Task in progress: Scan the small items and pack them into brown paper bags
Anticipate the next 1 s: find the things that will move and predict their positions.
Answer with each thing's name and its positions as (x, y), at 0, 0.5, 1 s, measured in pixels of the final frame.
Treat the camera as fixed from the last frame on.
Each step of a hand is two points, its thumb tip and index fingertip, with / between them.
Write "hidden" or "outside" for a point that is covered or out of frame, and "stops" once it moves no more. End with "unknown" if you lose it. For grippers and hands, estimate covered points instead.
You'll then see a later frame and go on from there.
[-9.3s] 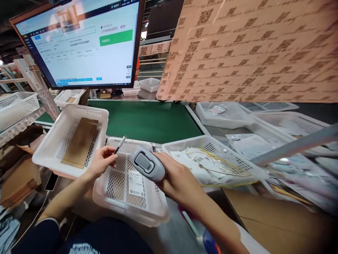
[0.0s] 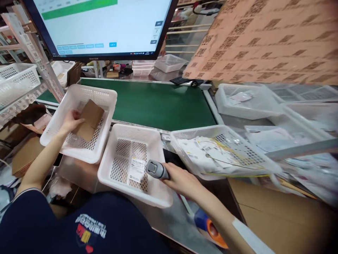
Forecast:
gray handheld barcode scanner: (157, 170) (169, 171) (161, 164)
brown paper bag: (89, 120) (132, 157) (132, 157)
left hand: (83, 120)/(77, 115) (91, 131)/(86, 121) (98, 123)/(97, 120)
right hand: (163, 177)/(158, 169) (177, 180)/(166, 166) (170, 171)/(154, 148)

